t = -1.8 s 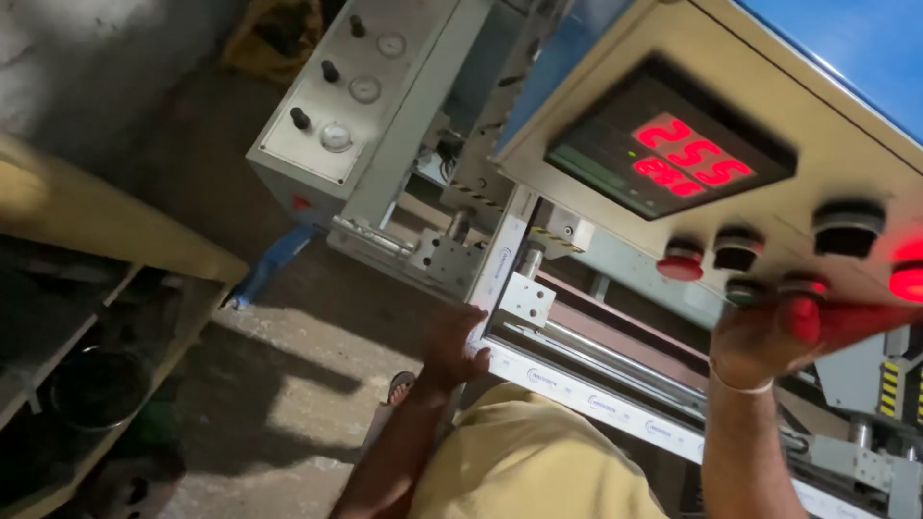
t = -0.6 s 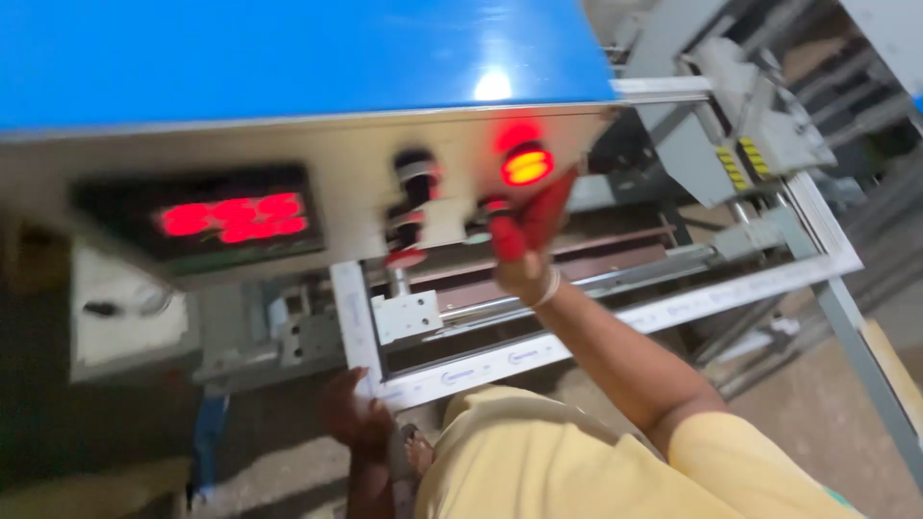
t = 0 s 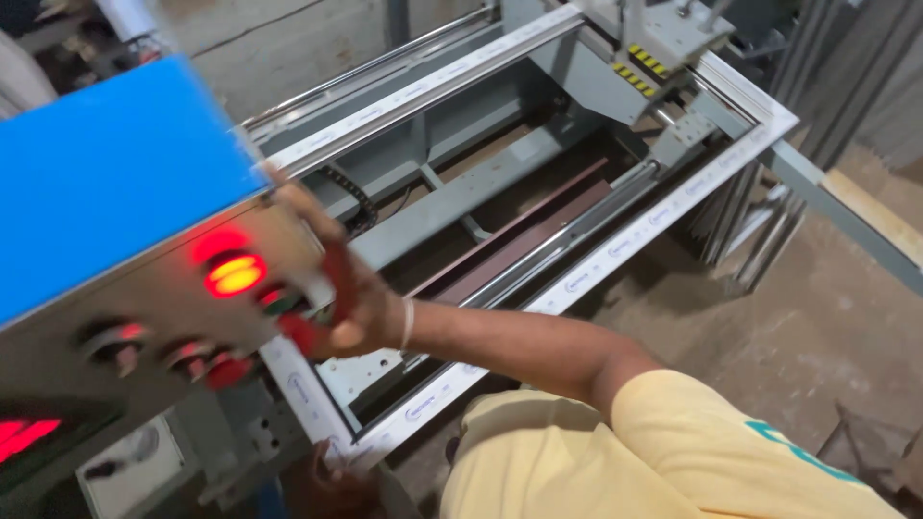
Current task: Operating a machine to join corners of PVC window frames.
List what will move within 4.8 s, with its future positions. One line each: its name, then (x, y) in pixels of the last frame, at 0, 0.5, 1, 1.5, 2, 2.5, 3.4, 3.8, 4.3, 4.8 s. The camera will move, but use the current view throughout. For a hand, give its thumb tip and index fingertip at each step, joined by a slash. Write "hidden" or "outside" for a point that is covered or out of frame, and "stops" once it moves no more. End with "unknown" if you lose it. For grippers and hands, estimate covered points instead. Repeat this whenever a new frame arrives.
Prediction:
white PVC window frame: (577, 283) (597, 265) (601, 260) (607, 263) (608, 249) (585, 259) (601, 250) (604, 260) (599, 261) (594, 266)
left hand: (338, 453)/(325, 433) (327, 421)/(289, 440) (294, 443)/(271, 481) (287, 445)/(261, 484) (281, 420)/(269, 411) (251, 387)/(271, 302) (350, 313)/(356, 302) (463, 309)/(452, 320) (452, 314)/(438, 326) (460, 308)/(443, 321)
right hand: (282, 325)/(289, 196) (483, 339)/(448, 303) (595, 270)/(574, 244) (590, 272)/(576, 251) (591, 263)/(580, 246) (589, 249)/(582, 236) (593, 251)/(587, 238) (593, 258)/(587, 245) (607, 223)/(609, 217) (627, 186)/(633, 189)

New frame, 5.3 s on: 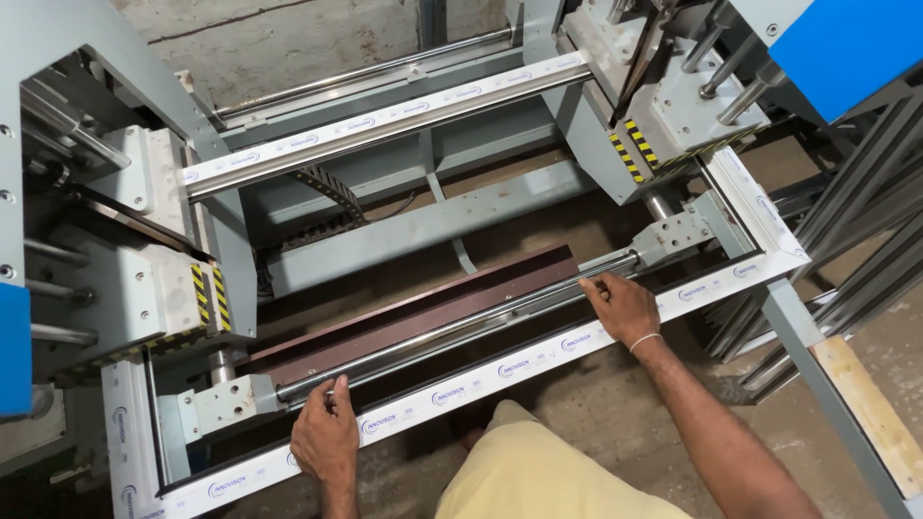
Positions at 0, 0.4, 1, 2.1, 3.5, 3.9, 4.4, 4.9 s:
white PVC window frame: (505, 372) (489, 378) stops
left hand: (343, 381)/(329, 386) (340, 382)/(327, 385) (347, 386)/(331, 390) (350, 383)/(334, 389) (349, 382)/(334, 388) (348, 380)/(334, 384) (348, 379)/(332, 382) (362, 375)/(346, 380)

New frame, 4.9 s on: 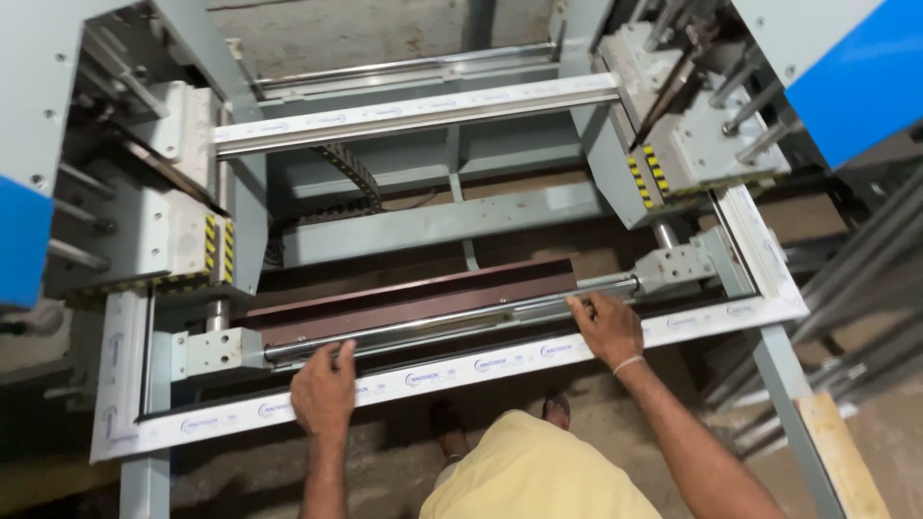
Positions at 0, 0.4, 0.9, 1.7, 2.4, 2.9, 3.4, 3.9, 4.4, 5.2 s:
white PVC window frame: (469, 369) (488, 367) (494, 365) (504, 360) (500, 358) (501, 362) (513, 359) stops
left hand: (350, 344)/(336, 347) (476, 352)/(447, 355) (524, 350)/(488, 354) (525, 347)/(489, 345) (507, 380)/(495, 349) stops
right hand: (569, 299)/(584, 305) (553, 327)/(570, 319) (548, 362)/(549, 323) (550, 348)/(559, 320) (555, 380)/(543, 320) (553, 371)/(551, 322) stops

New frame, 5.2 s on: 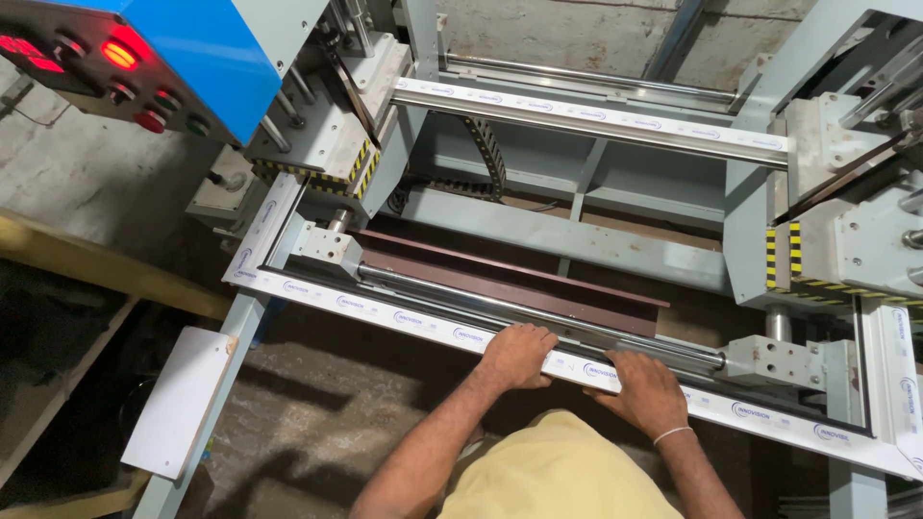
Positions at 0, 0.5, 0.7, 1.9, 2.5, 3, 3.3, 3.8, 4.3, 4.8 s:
white PVC window frame: (551, 362) (551, 362) (556, 362) (510, 359) (505, 356) (516, 350) stops
left hand: (545, 381)/(545, 345) (544, 380)/(546, 343) (545, 382)/(546, 344) (503, 374)/(490, 337) stops
right hand: (589, 397)/(610, 351) (587, 394)/(608, 351) (590, 392)/(607, 349) (609, 353)/(624, 348) (618, 344)/(637, 347) (620, 335)/(641, 342) (617, 335)/(638, 341) (620, 338)/(637, 342) stops

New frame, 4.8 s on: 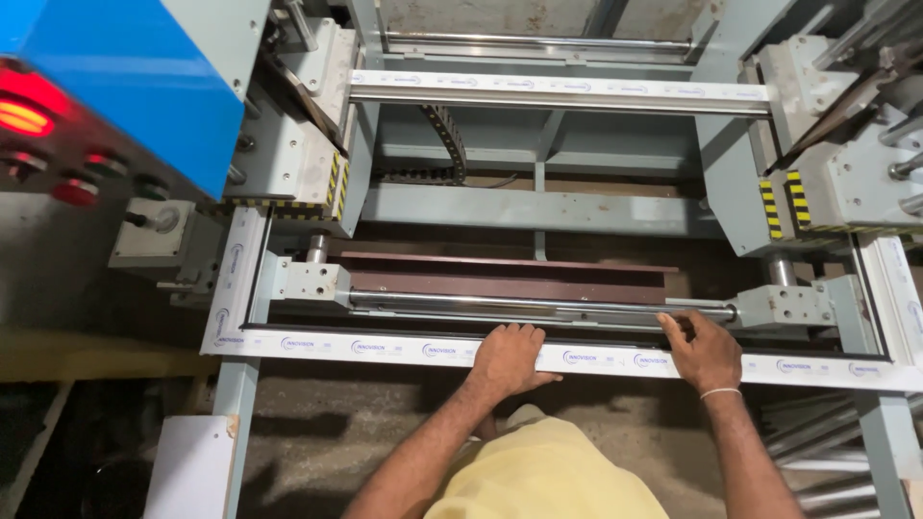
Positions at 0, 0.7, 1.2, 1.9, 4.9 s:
white PVC window frame: (555, 358) (552, 355) (557, 356) (556, 356) (618, 361)
left hand: (558, 382)/(531, 341) (556, 379)/(530, 340) (557, 381)/(527, 342) (556, 380)/(526, 342) (511, 367)/(503, 326)

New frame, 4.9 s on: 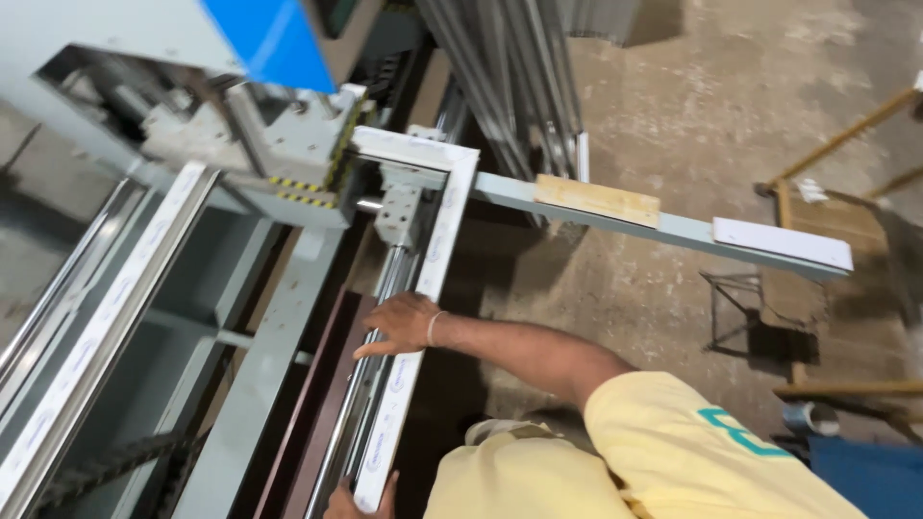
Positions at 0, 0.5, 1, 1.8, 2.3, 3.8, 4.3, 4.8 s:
white PVC window frame: (404, 375) (404, 389) (401, 393) (394, 399) (390, 449) (395, 440) stops
left hand: (393, 480)/(349, 481) (401, 477)/(352, 484) (399, 473)/(352, 478) (400, 464)/(350, 474) (412, 466)/(363, 486) (381, 444)/(358, 448) outside unknown
right hand: (360, 359)/(380, 335) (365, 358)/(381, 327) (365, 353)/(383, 327) (368, 377)/(379, 349) (375, 382)/(381, 357) (384, 376)/(385, 351) stops

